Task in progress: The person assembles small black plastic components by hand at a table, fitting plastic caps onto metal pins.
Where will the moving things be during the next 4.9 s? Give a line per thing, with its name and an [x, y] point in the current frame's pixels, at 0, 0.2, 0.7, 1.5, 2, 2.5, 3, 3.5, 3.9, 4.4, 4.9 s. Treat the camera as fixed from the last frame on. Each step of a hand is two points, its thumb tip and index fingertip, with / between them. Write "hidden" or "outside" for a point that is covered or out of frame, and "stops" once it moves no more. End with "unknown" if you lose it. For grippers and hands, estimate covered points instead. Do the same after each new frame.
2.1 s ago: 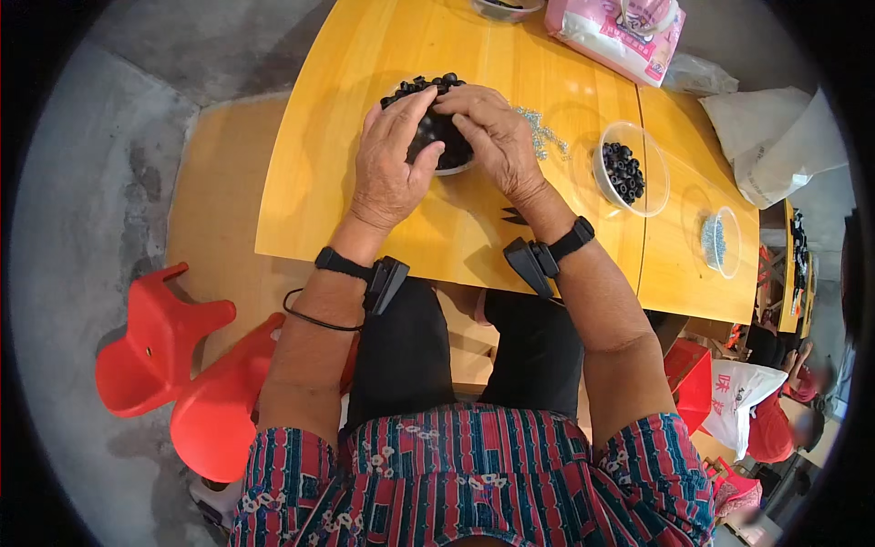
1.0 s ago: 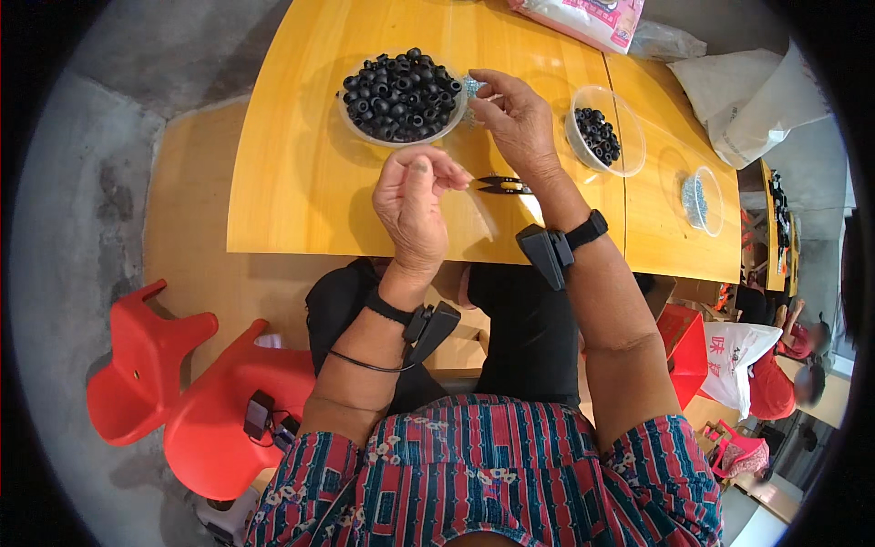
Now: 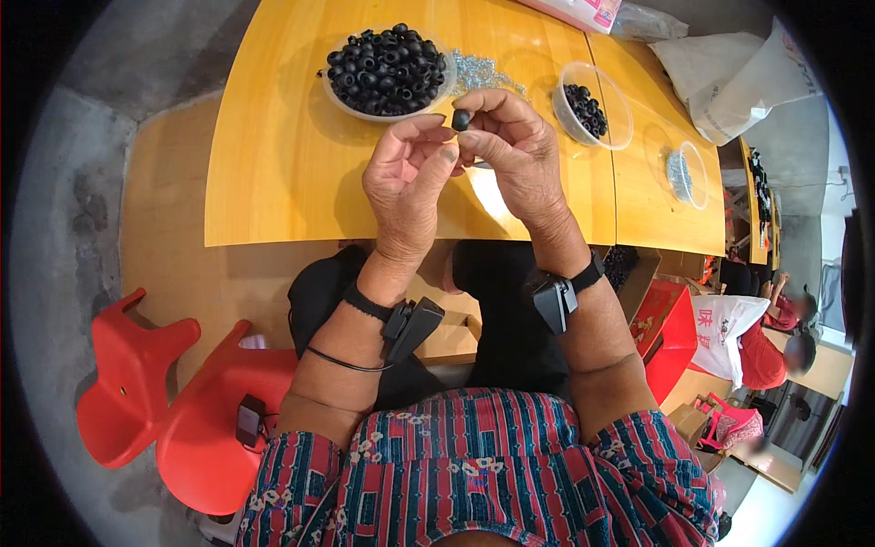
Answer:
round black hollow plastic shell: [461, 120] [462, 128] [459, 131] [449, 135] [446, 138] [450, 151] [457, 157] [459, 153] [459, 150] [457, 145] [449, 137]
small black plastic plunger cap: hidden hidden hidden hidden hidden hidden hidden hidden [461, 55] [481, 57] [537, 113]
left hand: [449, 146]/[438, 119] [456, 149]/[443, 124] [445, 134]/[447, 128] [440, 139]/[450, 136] [426, 134]/[440, 141] [436, 145]/[445, 153] [445, 154]/[449, 158] [446, 150]/[453, 155] [448, 148]/[453, 152] [444, 142]/[451, 148] [434, 134]/[443, 141]
right hand: [464, 136]/[461, 109] [466, 143]/[466, 115] [460, 146]/[456, 125] [457, 148]/[454, 128] [448, 152]/[449, 130] [455, 162]/[451, 144] [482, 77]/[482, 67] [466, 64]/[455, 46] [473, 57]/[469, 46] [487, 62]/[490, 62] [540, 89]/[522, 90]

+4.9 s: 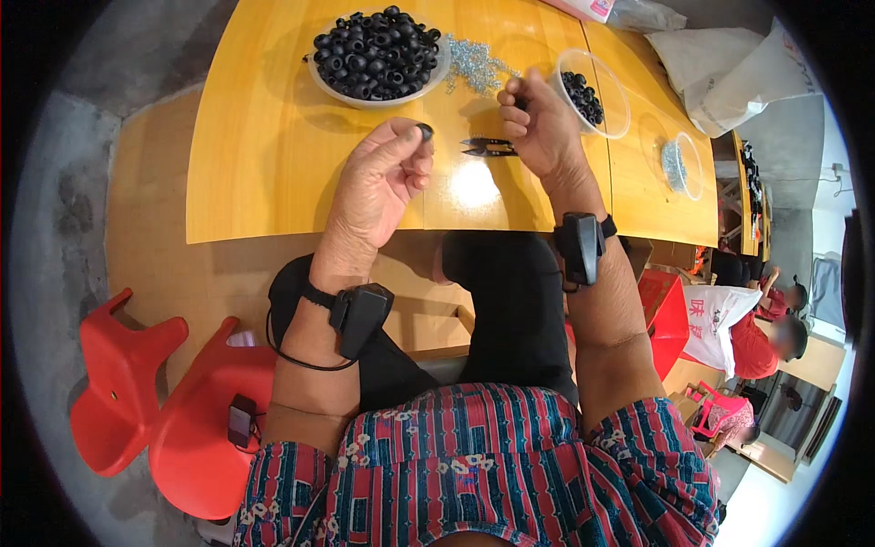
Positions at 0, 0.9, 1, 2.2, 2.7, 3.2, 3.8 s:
round black hollow plastic shell: [424, 131] [407, 114] [409, 114] [445, 124] [438, 120] stops
small black plastic plunger cap: [521, 103] hidden hidden hidden hidden [474, 134] [474, 125]
left hand: [408, 128]/[418, 135] [391, 115]/[404, 116] [395, 116]/[407, 116] [440, 131]/[445, 121] unknown
right hand: [524, 77]/[504, 78] [446, 140]/[458, 135] [452, 135]/[462, 132] [487, 107]/[474, 111] [493, 125]/[477, 120] [500, 119]/[457, 118] [487, 125]/[466, 108]

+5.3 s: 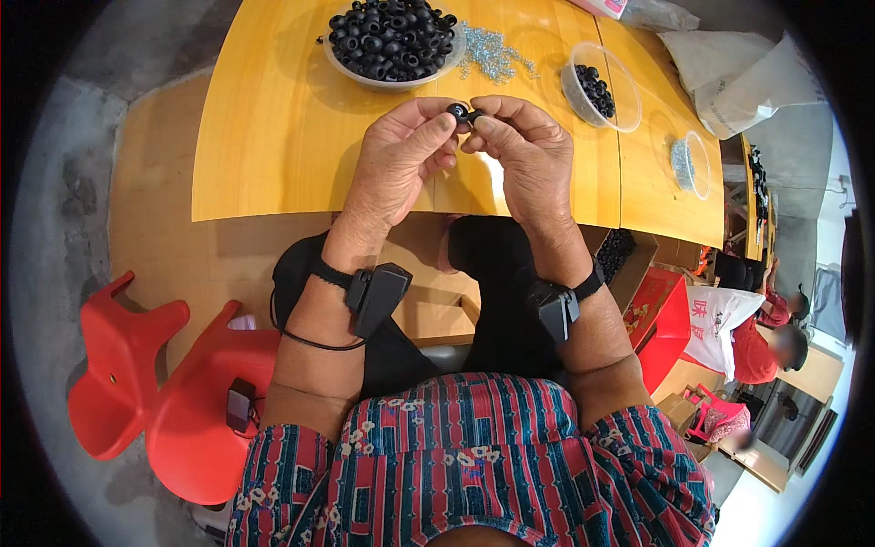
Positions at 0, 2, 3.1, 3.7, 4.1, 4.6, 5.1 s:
round black hollow plastic shell: [457, 112] [468, 122] [474, 125] [495, 179] [493, 219] [497, 199] [500, 197]
small black plastic plunger cap: [476, 116] [486, 118] [489, 122] [514, 179] [511, 220] [518, 195] [526, 193]
left hand: [444, 116]/[457, 109] [459, 121]/[467, 122] [464, 123]/[474, 125] [480, 183]/[494, 170] [477, 225]/[495, 212] [482, 207]/[498, 189] [480, 205]/[498, 184]
right hand: [485, 121]/[479, 105] [494, 125]/[489, 106] [490, 130]/[492, 116] [520, 189]/[516, 163] [519, 231]/[514, 204] [525, 206]/[519, 179] [533, 204]/[528, 181]

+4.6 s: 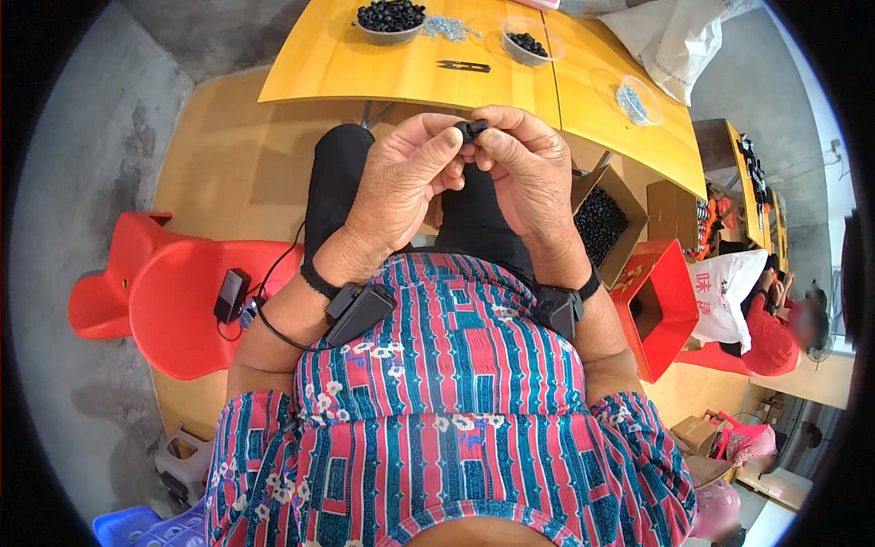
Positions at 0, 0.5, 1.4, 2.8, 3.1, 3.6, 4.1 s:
left hand: [448, 133]/[463, 127] [445, 129]/[462, 122] [446, 128]/[464, 125] [441, 132]/[461, 137] [444, 134]/[465, 139] [445, 135]/[467, 145] [448, 137]/[471, 150]

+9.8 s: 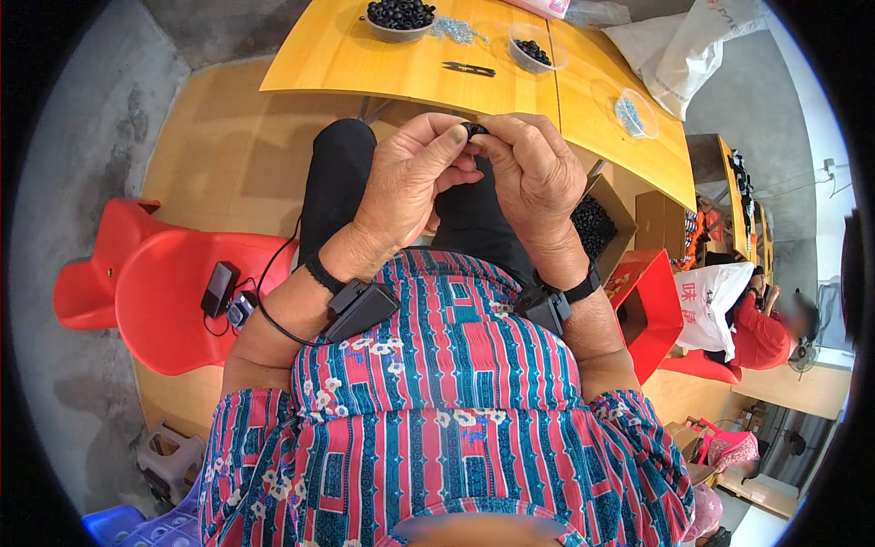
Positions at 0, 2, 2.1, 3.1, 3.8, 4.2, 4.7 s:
round black hollow plastic shell: [469, 131] [484, 170] [483, 169] [478, 156] [478, 147] [478, 138] [476, 133]
left hand: [455, 130]/[471, 130] [479, 163]/[480, 168] [479, 164]/[479, 169] [468, 146]/[481, 160] [471, 137]/[486, 146] [465, 123]/[489, 142] [465, 120]/[488, 139]
right hand: [481, 138]/[492, 123] [498, 187]/[470, 151] [497, 189]/[469, 153] [479, 174]/[472, 148] [478, 163]/[474, 138] [481, 153]/[473, 129] [481, 146]/[471, 123]

